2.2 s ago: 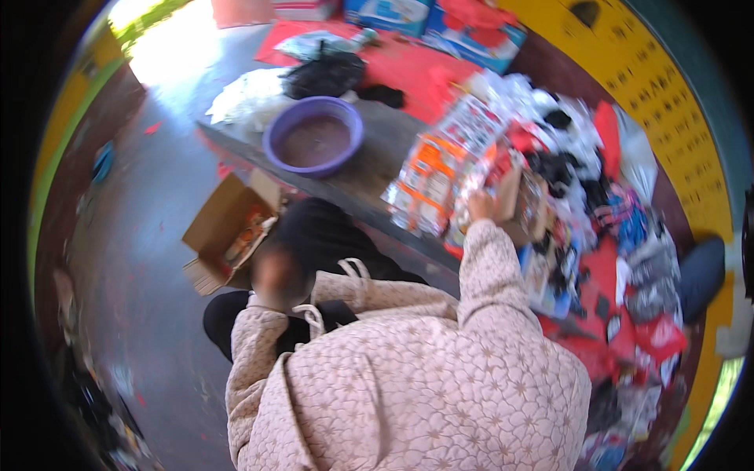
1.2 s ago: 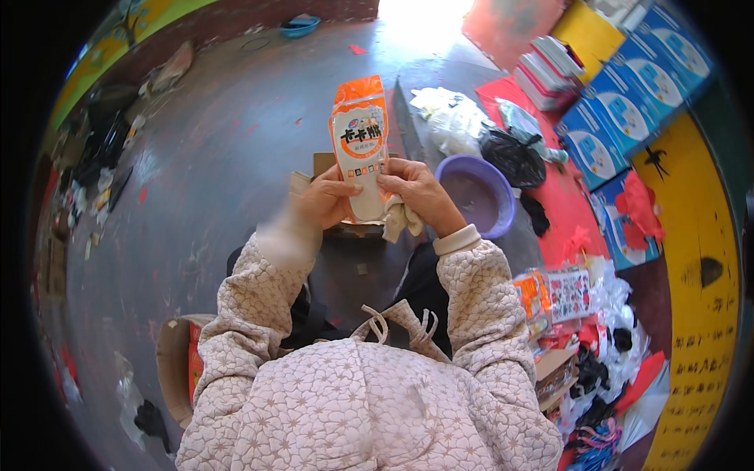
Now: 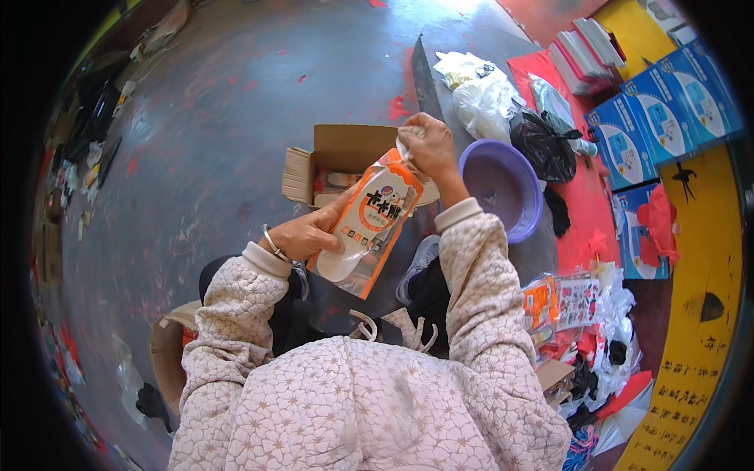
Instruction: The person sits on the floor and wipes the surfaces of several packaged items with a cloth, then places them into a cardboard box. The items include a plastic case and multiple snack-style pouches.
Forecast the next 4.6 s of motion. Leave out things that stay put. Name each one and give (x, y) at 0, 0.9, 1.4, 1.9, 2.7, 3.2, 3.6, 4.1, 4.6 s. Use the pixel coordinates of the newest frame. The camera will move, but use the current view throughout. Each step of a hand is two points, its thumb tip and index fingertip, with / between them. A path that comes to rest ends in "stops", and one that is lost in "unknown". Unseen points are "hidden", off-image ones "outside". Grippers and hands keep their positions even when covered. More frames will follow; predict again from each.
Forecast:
cream wiping cloth: (412, 153) (415, 185) (401, 177) (388, 158) (369, 220) (375, 217) (393, 199) (428, 155) (438, 138)
orange and white insole pouch: (372, 221) (360, 233) (359, 228) (356, 196) (301, 148) (346, 175) (379, 162) (353, 154) (361, 155)
left hand: (342, 251)/(367, 181) (327, 255)/(365, 187) (334, 252)/(364, 191) (348, 221)/(355, 171) (277, 147)/(298, 134) (332, 169)/(347, 160) (352, 211)/(357, 150) (324, 170)/(337, 157) (324, 176)/(337, 160)
right hand: (404, 135)/(405, 129) (398, 167)/(397, 160) (394, 148)/(399, 144) (400, 127)/(405, 124) (375, 215)/(369, 212) (352, 183)/(347, 186) (384, 151)/(379, 157) (451, 120)/(433, 125) (447, 121)/(452, 120)

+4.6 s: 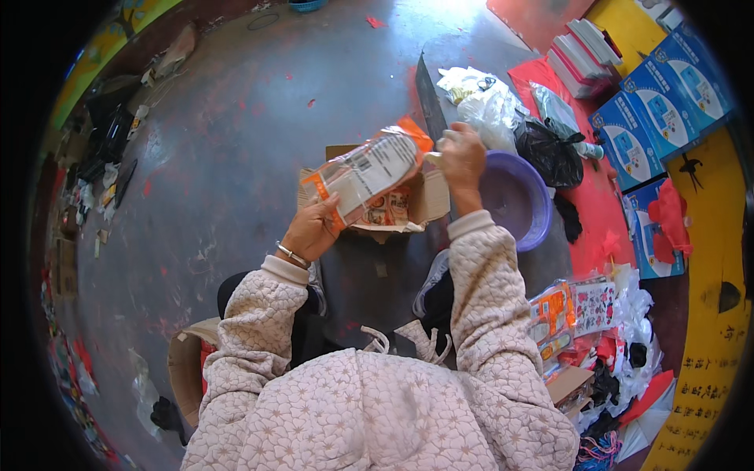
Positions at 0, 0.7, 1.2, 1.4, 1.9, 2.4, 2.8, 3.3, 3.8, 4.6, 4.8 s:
cream wiping cloth: (441, 151) (385, 229) (406, 202) (404, 200) (407, 178) (397, 219) (376, 218) (405, 209) (398, 212) (477, 207) (509, 206)
orange and white insole pouch: (369, 172) (388, 155) (405, 140) (409, 128) (388, 131) (398, 192) (354, 208) (360, 219) (359, 228) (390, 223) (390, 223)
left hand: (334, 192)/(346, 178) (350, 197)/(362, 171) (365, 183)/(381, 139) (349, 149)/(351, 132) (366, 150)/(362, 125) (325, 139)/(299, 111) (320, 146)/(296, 120) (320, 150)/(311, 131) (335, 171)/(335, 147) (354, 153)/(351, 137) (367, 161)/(366, 144)
right hand: (448, 134)/(453, 132) (366, 179)/(358, 194) (395, 163)/(386, 162) (391, 166)/(382, 163) (395, 133)/(391, 139) (397, 193)/(390, 198) (380, 195)/(371, 202) (380, 210)/(377, 206) (371, 220)/(371, 219) (384, 175)/(386, 170) (509, 193)/(509, 195)

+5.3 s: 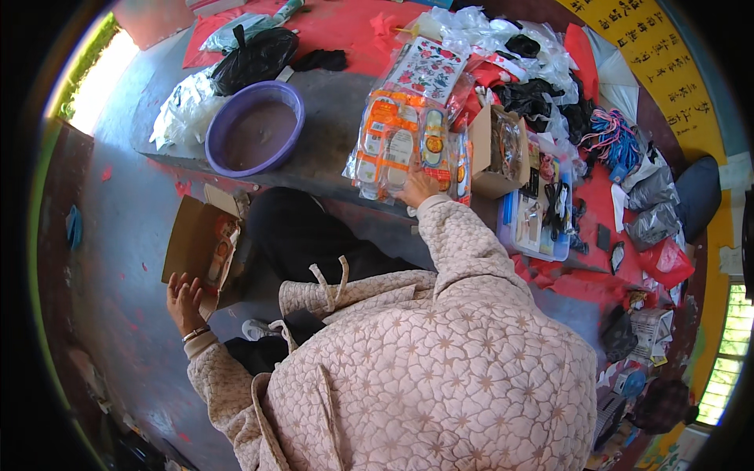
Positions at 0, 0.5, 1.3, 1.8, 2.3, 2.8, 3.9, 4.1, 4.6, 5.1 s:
cream wiping cloth: hidden hidden hidden (439, 187) (425, 190) (447, 177) (159, 263) (142, 316) (146, 303) (153, 214)
orange insole pouch with cartoon bear: (434, 139) (434, 139) (434, 139) (439, 146) (419, 148) (442, 149) (138, 332) (134, 317) (174, 324) (156, 322)
left hand: (181, 281)/(175, 272) (190, 287)/(186, 276) (200, 277)/(196, 267) (201, 278)/(200, 268) (206, 286)/(206, 277) (209, 278)/(211, 267) (147, 328)/(137, 312) (153, 320)/(139, 300) (180, 314)/(165, 290) (166, 320)/(155, 300)
right hand: (395, 193)/(413, 175) (388, 185)/(403, 174) (400, 159)/(409, 156) (437, 166)/(431, 165) (420, 167)/(426, 161) (444, 153)/(439, 150) (126, 237)/(131, 247) (150, 312)/(136, 315) (147, 293)/(136, 295) (138, 214)/(137, 209)

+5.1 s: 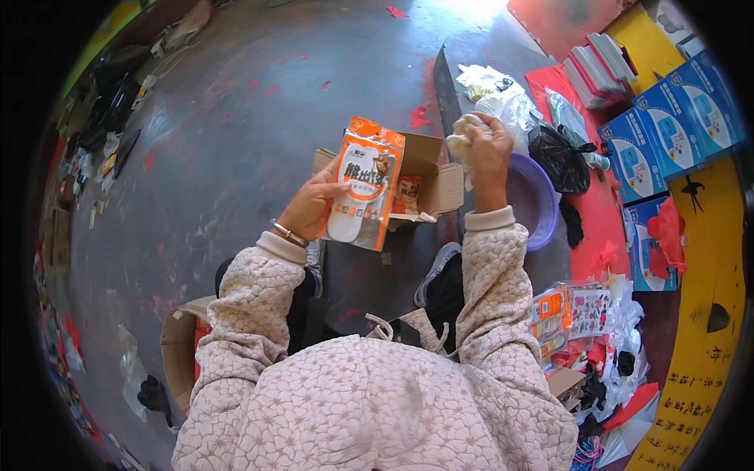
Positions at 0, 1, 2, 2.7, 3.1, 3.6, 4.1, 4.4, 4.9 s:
cream wiping cloth: (462, 141) (389, 174) (389, 181) (427, 146) (452, 141) (407, 200) (410, 203) (422, 194) (457, 173)
orange insole pouch with cartoon bear: (365, 183) (362, 161) (383, 192) (375, 189) (352, 179) (331, 164) (385, 184) (394, 151) (377, 148)
left hand: (352, 181)/(358, 151) (334, 152)/(349, 139) (375, 169)/(389, 160) (358, 165)/(396, 173) (338, 157)/(376, 152) (315, 144)/(352, 137) (369, 173)/(352, 135) (342, 163)/(358, 161) (340, 161)/(347, 155)
right hand: (460, 121)/(460, 115) (383, 156)/(380, 148) (390, 141)/(388, 139) (420, 137)/(416, 129) (451, 127)/(451, 123) (405, 156)/(393, 178) (397, 161)/(390, 163) (421, 147)/(409, 150) (469, 131)/(461, 134)

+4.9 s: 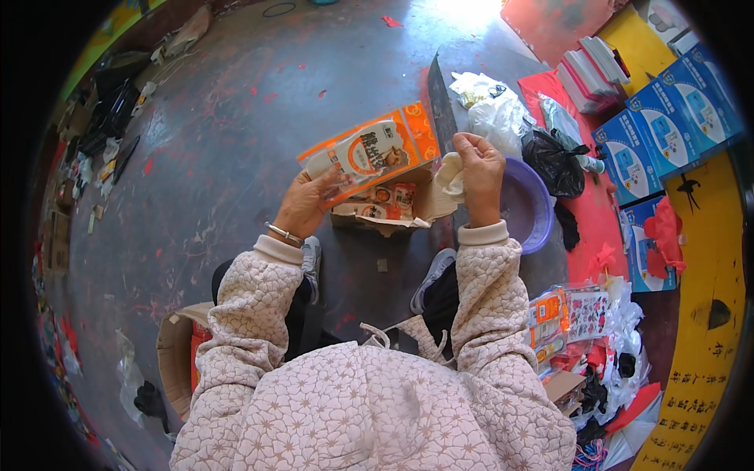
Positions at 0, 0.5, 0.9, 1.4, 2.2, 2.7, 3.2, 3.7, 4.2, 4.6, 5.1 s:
cream wiping cloth: (449, 177) (395, 217) (397, 203) (423, 192) (384, 215) (383, 195) (382, 174) (382, 150) (523, 295) (502, 306) (506, 329)
orange insole pouch with cartoon bear: (370, 153) (375, 150) (389, 150) (400, 146) (371, 185) (366, 193) (384, 193) stops
left hand: (334, 166)/(341, 161) (343, 167)/(349, 160) (347, 169)/(366, 164) (361, 150)/(367, 144) (317, 150)/(327, 145) (327, 158)/(337, 155) (348, 168)/(356, 166) (350, 145)/(359, 139) (351, 165)/(358, 158) (364, 180)/(370, 176) (384, 185)/(391, 183)
right hand: (459, 135)/(452, 138) (380, 173)/(378, 181) (392, 158)/(385, 157) (427, 143)/(420, 144) (387, 191)/(383, 196) (366, 196)/(361, 187) (353, 204)/(348, 188) (395, 136)/(392, 141) (541, 280)/(548, 277) (518, 301)/(531, 306) (535, 321)/(530, 324)

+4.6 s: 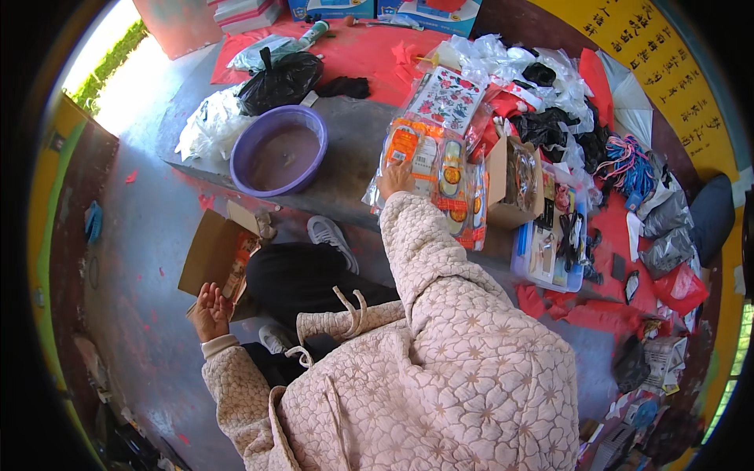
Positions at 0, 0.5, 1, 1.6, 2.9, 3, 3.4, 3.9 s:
cream wiping cloth: (377, 194) (401, 201) (426, 208) (457, 178) (193, 248) (169, 253) (165, 303) (161, 276)
yellow and white patterned insole pouch: hidden (422, 151) (425, 161) (440, 119) (159, 308) (164, 308) (185, 300) (212, 309)
left hand: (202, 295)/(204, 286) (205, 283)/(210, 274) (200, 294)/(203, 283) (181, 314)/(180, 304) (153, 316)/(154, 297) (156, 315)/(158, 294) (171, 310)/(179, 290) (199, 308)/(197, 287)
right hand: (379, 176)/(393, 163) (409, 165)/(413, 170) (433, 180)/(440, 192) (460, 157)/(452, 161) (168, 215)/(168, 224) (151, 237)/(150, 238) (167, 312)/(157, 306) (152, 275)/(148, 268)

